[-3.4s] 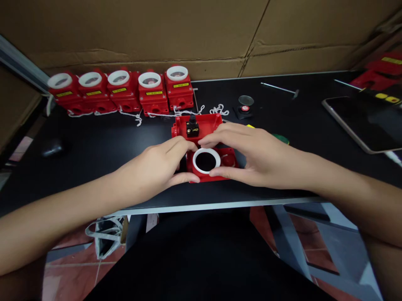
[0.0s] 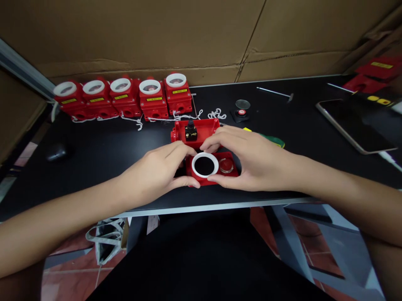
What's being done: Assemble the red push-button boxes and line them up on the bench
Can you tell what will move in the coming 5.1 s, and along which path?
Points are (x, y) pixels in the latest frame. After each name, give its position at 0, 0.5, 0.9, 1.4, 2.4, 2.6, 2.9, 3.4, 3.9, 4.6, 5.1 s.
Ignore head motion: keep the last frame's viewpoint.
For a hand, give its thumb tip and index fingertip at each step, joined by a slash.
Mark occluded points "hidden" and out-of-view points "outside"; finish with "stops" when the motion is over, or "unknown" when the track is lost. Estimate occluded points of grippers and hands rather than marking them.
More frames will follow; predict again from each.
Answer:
red box cover: (212, 169) (213, 170) (215, 168) (215, 164) (213, 169) (211, 168) (211, 169) (212, 170) (213, 171) (213, 176) (215, 183)
white threaded ring: (205, 165) (206, 167) (206, 159) (210, 150) (203, 164) (201, 163) (201, 164) (202, 167) (205, 167) (208, 175) (208, 180)
left hand: (205, 186)/(193, 161) (201, 184)/(195, 163) (201, 179)/(196, 158) (206, 189)/(209, 152) (209, 160)/(205, 160) (211, 161)/(204, 158) (214, 166)/(208, 160) (213, 169)/(207, 161) (205, 191)/(198, 162) (203, 192)/(199, 173) (204, 196)/(191, 179)
right hand: (207, 179)/(202, 157) (207, 185)/(198, 161) (212, 189)/(199, 155) (213, 175)/(200, 147) (205, 185)/(194, 156) (202, 187)/(193, 155) (201, 187)/(192, 157) (201, 190)/(192, 160) (207, 190)/(198, 163) (207, 188)/(201, 173) (217, 189)/(198, 182)

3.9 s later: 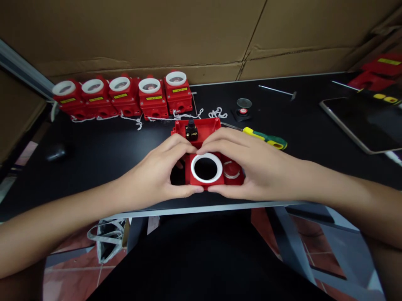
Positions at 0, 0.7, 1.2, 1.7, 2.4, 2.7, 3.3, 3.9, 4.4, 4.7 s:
red box cover: (214, 171) (214, 177) (216, 184) (216, 181) (213, 173) stops
white threaded ring: (206, 167) (208, 175) (209, 180) (209, 177) (208, 171) (207, 172) (210, 167) (207, 169) stops
left hand: (206, 192)/(199, 162) (204, 193)/(200, 173) (205, 197)/(191, 180) (204, 196)/(198, 174) (205, 191)/(197, 169) stops
right hand: (207, 191)/(199, 164) (208, 189)/(202, 174) (218, 190)/(198, 183) (209, 192)/(203, 176) (201, 198)/(203, 163) (208, 190)/(199, 169) (213, 183)/(198, 167) (209, 184)/(200, 171) (209, 185)/(200, 170) (211, 181)/(205, 169)

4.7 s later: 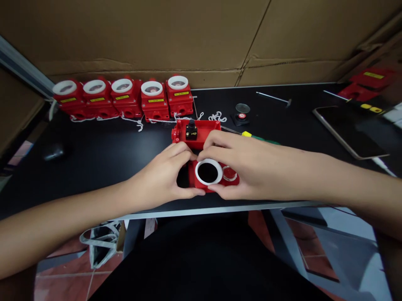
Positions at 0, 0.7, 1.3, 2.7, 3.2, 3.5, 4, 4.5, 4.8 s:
right hand: (211, 183)/(206, 172) (209, 182)/(207, 171) (203, 192)/(205, 161) (210, 180)/(209, 171) (208, 180)/(212, 169) (203, 183)/(208, 162) (211, 184)/(204, 170) (218, 179)/(202, 178) (211, 182)/(203, 166)

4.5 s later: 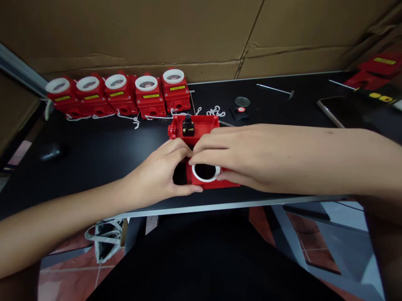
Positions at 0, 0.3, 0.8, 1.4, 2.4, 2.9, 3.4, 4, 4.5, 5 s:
right hand: (214, 176)/(199, 175) (208, 178)/(200, 163) (215, 173)/(207, 170) (204, 177)/(204, 165) (207, 180)/(195, 166) (195, 186)/(200, 157) (193, 184)/(203, 154) (193, 184)/(200, 156) (192, 179)/(202, 156) (195, 176)/(196, 158)

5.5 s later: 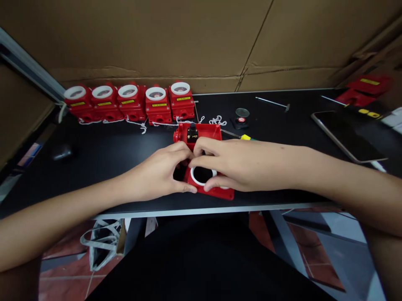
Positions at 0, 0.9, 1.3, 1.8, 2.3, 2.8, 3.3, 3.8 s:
red box base with black switch: (197, 135) (197, 135) (197, 135) (197, 135) (197, 135) (197, 135) (198, 136) (207, 141)
black push button with red cap: (240, 122) (240, 122) (240, 122) (240, 122) (240, 122) (240, 122) (241, 121) (229, 108)
left hand: (200, 190)/(194, 171) (204, 193)/(184, 170) (202, 195)/(185, 171) (196, 194)/(187, 173) (197, 198)/(184, 171) (193, 187)/(206, 163) (174, 143)/(175, 126) (182, 152)/(187, 141)
right hand: (202, 184)/(193, 169) (196, 184)/(195, 164) (203, 181)/(191, 170) (197, 190)/(187, 172) (192, 190)/(192, 166) (240, 117)/(236, 118) (241, 123)/(237, 124) (226, 112)/(223, 114)

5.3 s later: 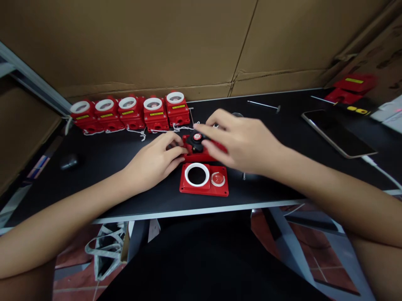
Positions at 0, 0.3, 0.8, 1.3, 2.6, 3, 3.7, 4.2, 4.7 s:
red box cover: (204, 180) (204, 180) (204, 180) (204, 180) (204, 180) (204, 180) (207, 183) (207, 188) (207, 149)
white threaded ring: (197, 175) (197, 175) (197, 175) (197, 175) (197, 175) (197, 175) (199, 178) (199, 184) (198, 140)
clear glass disc: (237, 115) (237, 115) (236, 117) (235, 117) (195, 136) stops
left hand: (181, 155)/(185, 155) (181, 157)/(186, 156) (181, 158)/(186, 155) (182, 157)/(186, 155) (182, 158)/(188, 154) (174, 154)/(184, 151) (196, 195)/(193, 170) (191, 200)/(189, 178) (190, 168)/(187, 132)
right hand: (206, 138)/(195, 126) (235, 111)/(236, 107) (235, 124)/(230, 118) (239, 124)/(230, 124) (200, 143)/(196, 141) (213, 137)/(215, 140) (227, 167)/(230, 169) (221, 198)/(222, 189) (220, 150)/(223, 145)

